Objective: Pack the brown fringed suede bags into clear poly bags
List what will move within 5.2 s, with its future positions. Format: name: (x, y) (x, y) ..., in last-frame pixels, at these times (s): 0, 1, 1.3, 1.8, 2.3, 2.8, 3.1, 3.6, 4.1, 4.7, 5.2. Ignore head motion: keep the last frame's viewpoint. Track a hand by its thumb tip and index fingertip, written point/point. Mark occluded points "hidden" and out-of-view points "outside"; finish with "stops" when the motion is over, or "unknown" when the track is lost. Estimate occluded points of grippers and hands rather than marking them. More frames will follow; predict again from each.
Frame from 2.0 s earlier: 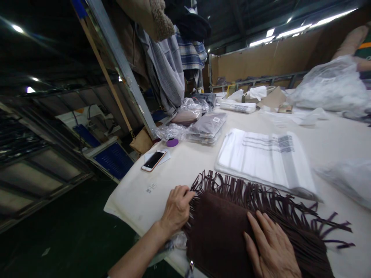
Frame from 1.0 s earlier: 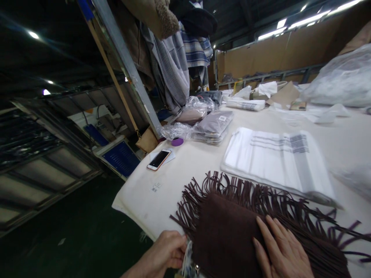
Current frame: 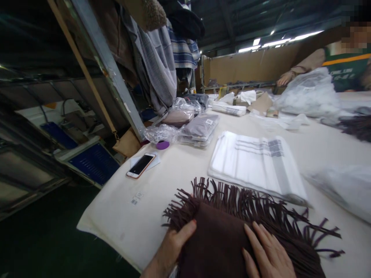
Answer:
brown fringed suede bag: (238, 236) (253, 235) (249, 209) (256, 220) (256, 277) (252, 252) (260, 251) (260, 252) (263, 249) (266, 255) (269, 255)
left hand: (198, 219)/(205, 213) (205, 200)/(206, 209) (226, 191)/(234, 202) (242, 221)/(253, 218) outside (208, 268)/(223, 231) (213, 271)/(223, 221) (169, 248)/(170, 231) outside (161, 222)/(157, 230) (177, 217)/(188, 214)
right hand: (246, 253)/(248, 227) (314, 234)/(298, 240) (283, 208)/(271, 218) (271, 226)/(255, 225) outside outside (290, 223)/(275, 203) (299, 225)/(283, 215) outside outside/(227, 265) outside/(233, 259)

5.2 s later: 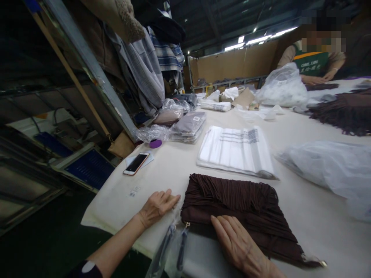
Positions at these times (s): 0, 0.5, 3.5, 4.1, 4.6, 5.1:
brown fringed suede bag: (237, 212) (237, 213) hidden (252, 211) stops
small clear plastic bag: hidden hidden outside outside (341, 230) (259, 203)
left hand: (169, 200)/(180, 198) (170, 204)/(176, 198) outside/(365, 174) outside (347, 229)/(319, 215) (253, 193)/(247, 198)
right hand: (228, 235)/(212, 220) (228, 234)/(212, 221) outside outside outside unknown

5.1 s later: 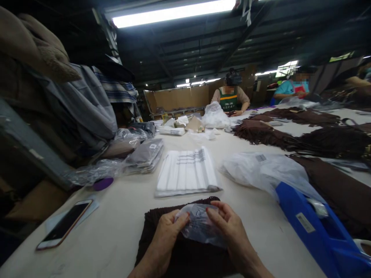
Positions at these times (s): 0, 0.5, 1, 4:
small clear plastic bag: (200, 224) (188, 232) (183, 228) (174, 230)
left hand: (193, 216)/(192, 222) (174, 216)/(175, 228) (164, 220)/(166, 226) outside

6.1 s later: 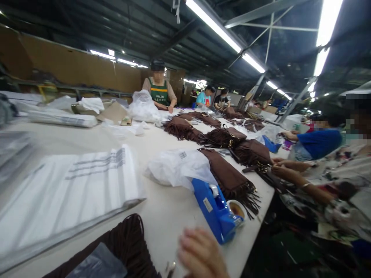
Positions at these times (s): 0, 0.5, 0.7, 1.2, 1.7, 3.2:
small clear plastic bag: (99, 265) (88, 269) (85, 270) (76, 274) stops
large clear poly bag: hidden hidden hidden (82, 188) (78, 190) (56, 196)

